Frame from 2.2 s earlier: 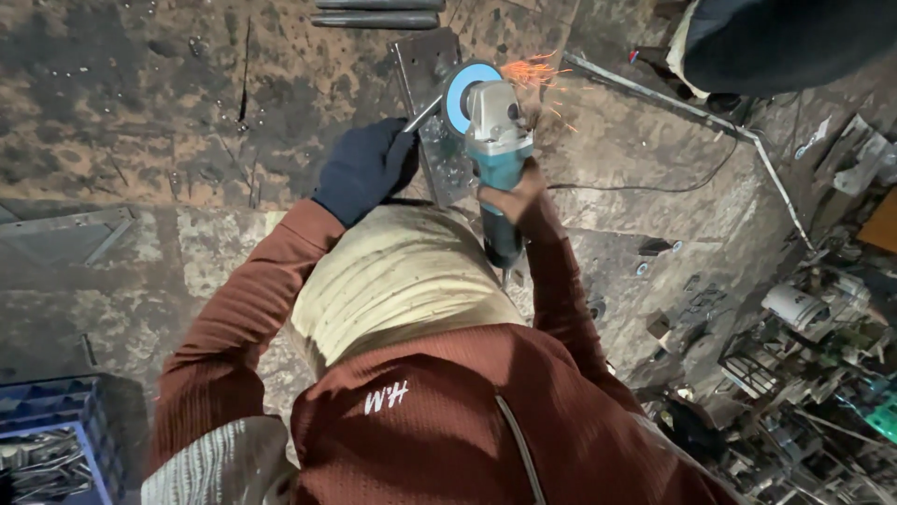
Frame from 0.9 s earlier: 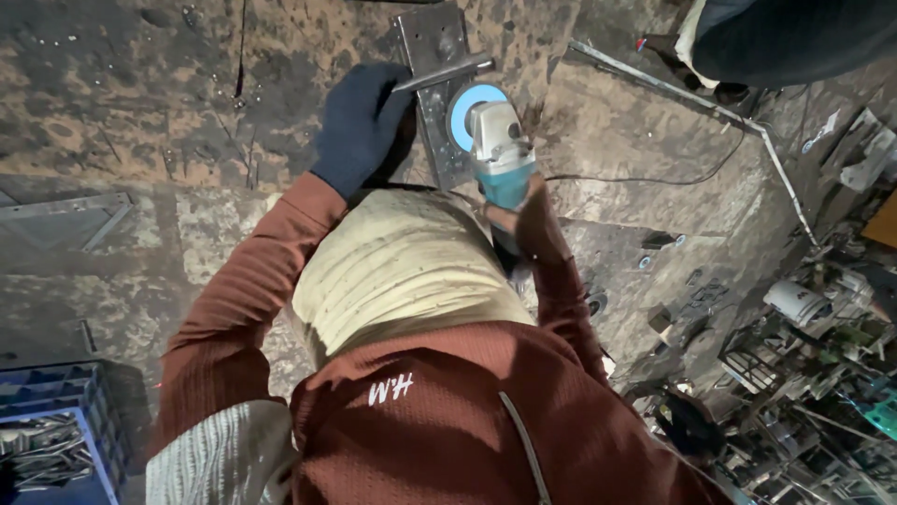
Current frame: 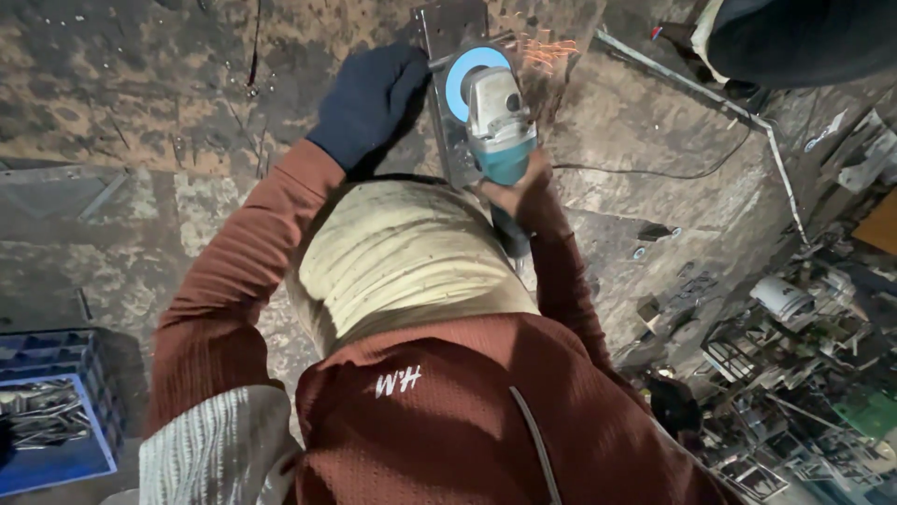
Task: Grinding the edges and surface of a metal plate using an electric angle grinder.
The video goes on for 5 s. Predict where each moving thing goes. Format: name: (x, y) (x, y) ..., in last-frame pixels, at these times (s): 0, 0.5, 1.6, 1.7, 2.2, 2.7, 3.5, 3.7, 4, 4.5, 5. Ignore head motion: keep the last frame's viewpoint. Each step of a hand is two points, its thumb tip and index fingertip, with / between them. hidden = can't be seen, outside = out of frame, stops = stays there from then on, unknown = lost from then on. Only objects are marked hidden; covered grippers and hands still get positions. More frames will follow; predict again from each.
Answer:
teal angle grinder with blue disc: (502, 143) (506, 149) (495, 154) (493, 148) (501, 162) (499, 141) (496, 148) (505, 156) (501, 146) (501, 135) (497, 132)
short steel rod: (462, 53) (459, 36) (444, 76) (431, 79) (436, 64) (432, 76) (442, 53) (443, 53) (439, 79) (433, 77) (432, 65)
left hand: (418, 72)/(421, 67) (420, 55)/(405, 47) (403, 88)/(412, 89) (403, 88)/(407, 92) (412, 81)/(405, 68) (414, 95)/(413, 77) (411, 67)/(412, 64) (421, 76)/(415, 54) (418, 96)/(415, 74) (419, 92)/(417, 84) (411, 69)/(408, 94)
right hand: (483, 184)/(498, 144) (489, 194)/(495, 159) (480, 193)/(496, 141) (478, 191)/(489, 146) (484, 208)/(487, 172) (483, 189)/(482, 176) (482, 188)/(481, 182) (491, 201)/(489, 175) (486, 188)/(487, 161) (482, 183)/(484, 154) (482, 182)/(496, 139)

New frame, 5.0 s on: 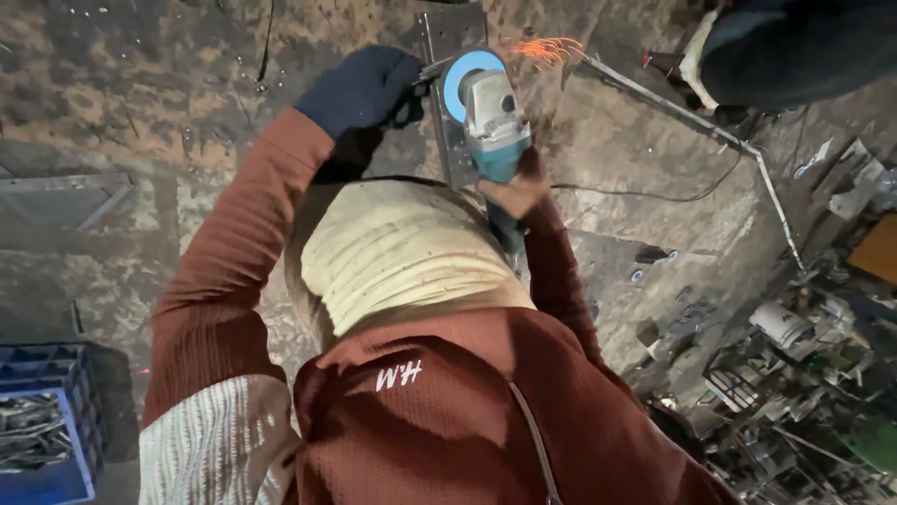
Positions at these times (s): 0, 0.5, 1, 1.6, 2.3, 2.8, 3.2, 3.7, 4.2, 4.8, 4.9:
teal angle grinder with blue disc: (496, 137) (505, 146) (500, 145) (498, 130) (528, 136) stops
short steel rod: (439, 66) (443, 75) (442, 75) (421, 57) (322, 91) (281, 57) (242, 81) (222, 53) (221, 22) (216, 58) (217, 80)
left hand: (419, 68)/(414, 93) (425, 96)/(419, 75) (416, 89)/(417, 88) (393, 76)/(410, 104) (300, 159)/(359, 54) (280, 135)/(282, 68) (223, 143)/(263, 66) (231, 135)/(252, 91) (246, 111)/(242, 65) (194, 94)/(240, 94) (179, 95)/(251, 90)
right hand: (481, 185)/(496, 144) (488, 195)/(489, 173) (484, 190)/(497, 154) (488, 175)/(509, 130) (503, 174)/(508, 155) (510, 172)/(516, 149) (506, 172)/(512, 152) (505, 175)/(510, 154) stops

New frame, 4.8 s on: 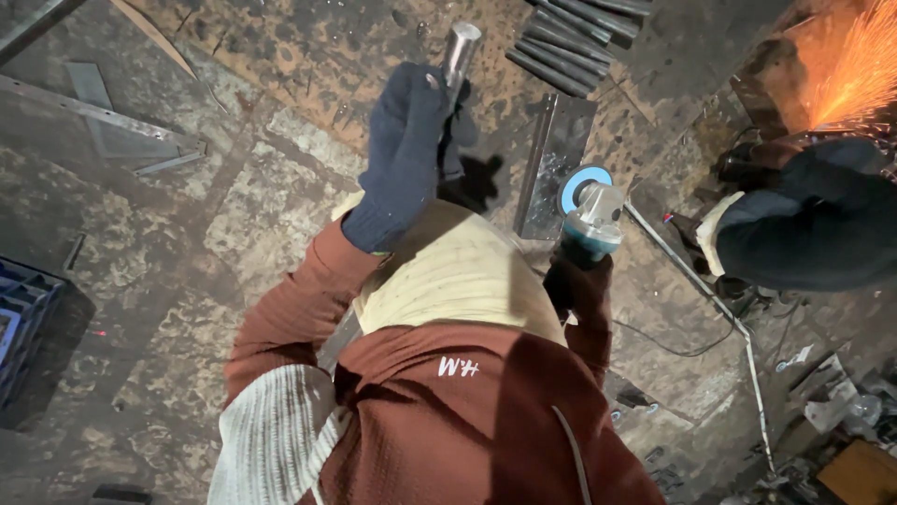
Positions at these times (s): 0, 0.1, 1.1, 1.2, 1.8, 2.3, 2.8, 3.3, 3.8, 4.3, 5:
teal angle grinder with blue disc: (590, 233) (591, 233) (590, 236) (590, 236) (588, 242) (590, 246) (603, 241) (617, 210) (603, 210) (608, 203) (592, 206)
short steel rod: (455, 70) (450, 82) (453, 82) (455, 80) (352, 91) (529, 152) (570, 164) (574, 163) (565, 168) (563, 170) (556, 170)
left hand: (431, 84)/(450, 98) (426, 79)/(461, 98) (438, 87)/(475, 100) (431, 85)/(476, 101) (383, 90)/(376, 68) (504, 139)/(507, 152) (543, 163)/(542, 171) (552, 163)/(552, 162) (550, 169)/(550, 161) (545, 176)/(550, 160) (542, 177)/(546, 162)
right hand: (556, 256)/(562, 245) (557, 255)/(564, 242) (556, 260)/(564, 247) (554, 261)/(563, 247) (559, 257)/(566, 244) (562, 268)/(573, 253) (578, 264)/(590, 243) (592, 238)/(603, 219) (579, 236)/(599, 209) (582, 231)/(599, 205) (569, 236)/(601, 204)

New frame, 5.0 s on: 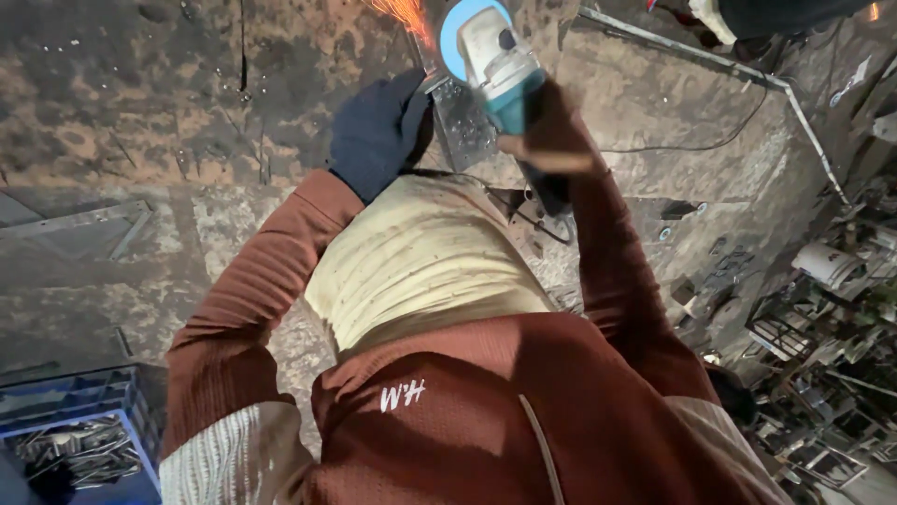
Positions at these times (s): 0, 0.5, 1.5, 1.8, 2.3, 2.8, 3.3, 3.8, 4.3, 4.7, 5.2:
teal angle grinder with blue disc: (510, 87) (514, 83) (532, 70) (529, 81) (525, 75) (516, 85) (511, 90) (518, 84) (523, 72) (517, 81) (535, 64)
left hand: (423, 99)/(420, 73) (421, 93)/(425, 76) (419, 96)/(422, 85) (419, 95)/(426, 92) (424, 100)/(421, 82) (426, 105)/(423, 77) (425, 95)/(422, 76) (421, 94)/(425, 86) (414, 90)/(424, 92) (412, 88)/(421, 98) (410, 76)/(413, 115)
right hand: (501, 138)/(520, 78) (500, 136)/(527, 74) (513, 120)/(514, 80) (515, 130)/(526, 90) (505, 125)/(512, 81) (498, 135)/(521, 82) (502, 138)/(509, 105) (501, 137)/(513, 75) (510, 124)/(516, 78) (510, 131)/(520, 75) (513, 120)/(517, 84)

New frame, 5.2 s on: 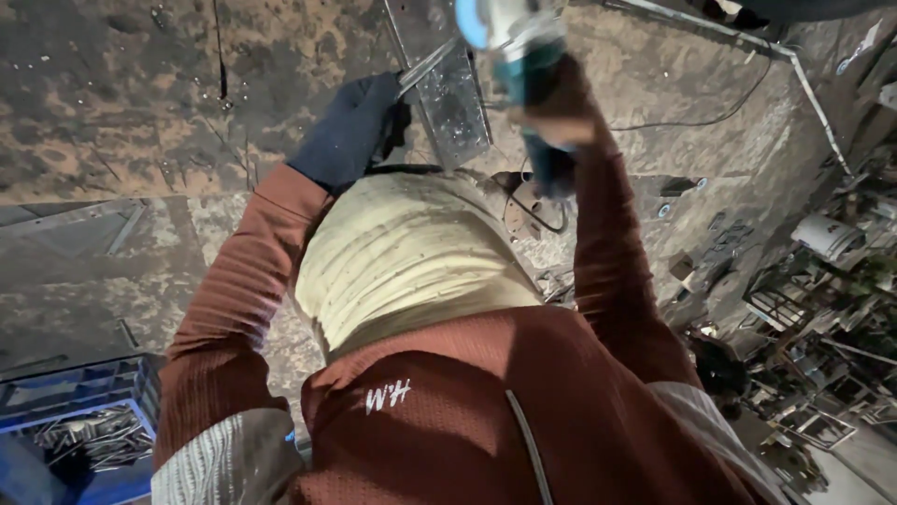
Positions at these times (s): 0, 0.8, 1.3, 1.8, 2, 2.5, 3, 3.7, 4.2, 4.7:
teal angle grinder with blue disc: (527, 53) (503, 139) (496, 125) (489, 126) (491, 119) (488, 127) (497, 118) (501, 118) (499, 124) (506, 114)
short steel rod: (425, 67) (427, 56) (418, 82) (414, 87) (417, 86) (416, 89) (418, 86) (419, 89) (418, 88) (422, 78)
left hand: (392, 76)/(398, 116) (390, 84)/(395, 64) (409, 103)/(413, 74) (410, 106)/(407, 77) (411, 105)/(410, 73) (418, 101)/(415, 78) (415, 101)/(416, 99) (416, 106)/(418, 116) (417, 109)/(425, 119) (409, 104)/(417, 120)
right hand: (505, 113)/(508, 74) (492, 193)/(509, 144) (483, 177)/(495, 123) (480, 178)/(493, 122) (479, 178)/(483, 136) (481, 183)/(492, 121) (485, 172)/(494, 126) (489, 172)/(505, 114) (490, 177)/(490, 127) (491, 163)/(503, 117)

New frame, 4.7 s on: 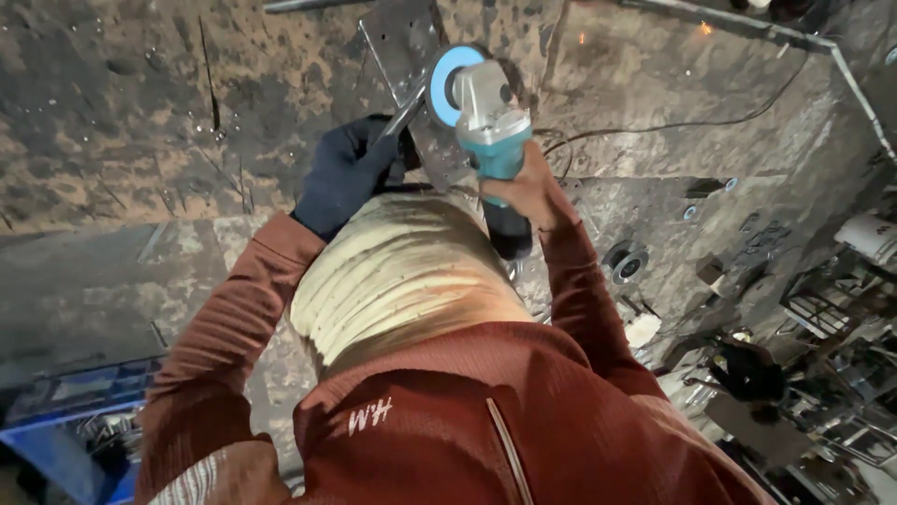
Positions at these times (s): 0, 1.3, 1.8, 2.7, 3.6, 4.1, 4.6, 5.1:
teal angle grinder with blue disc: (493, 137) (518, 89) (498, 90) (479, 89) (499, 86) (504, 84) (492, 89) (487, 95)
short steel rod: (404, 112) (404, 93) (390, 99) (382, 112) (391, 112) (390, 113) (382, 115) (382, 115)
left hand: (392, 138)/(402, 151) (369, 119)/(384, 124) (365, 121)/(379, 111) (362, 134)/(367, 113) (373, 142)/(373, 115) (371, 142)/(372, 121) (361, 140)/(369, 124) (364, 134)/(375, 123)
right hand: (480, 187)/(492, 140) (505, 141)/(527, 99) (492, 138)/(500, 82) (471, 140)/(476, 105) (486, 137)/(503, 91) (488, 133)/(504, 87) (479, 144)/(478, 109) (481, 149)/(488, 104)

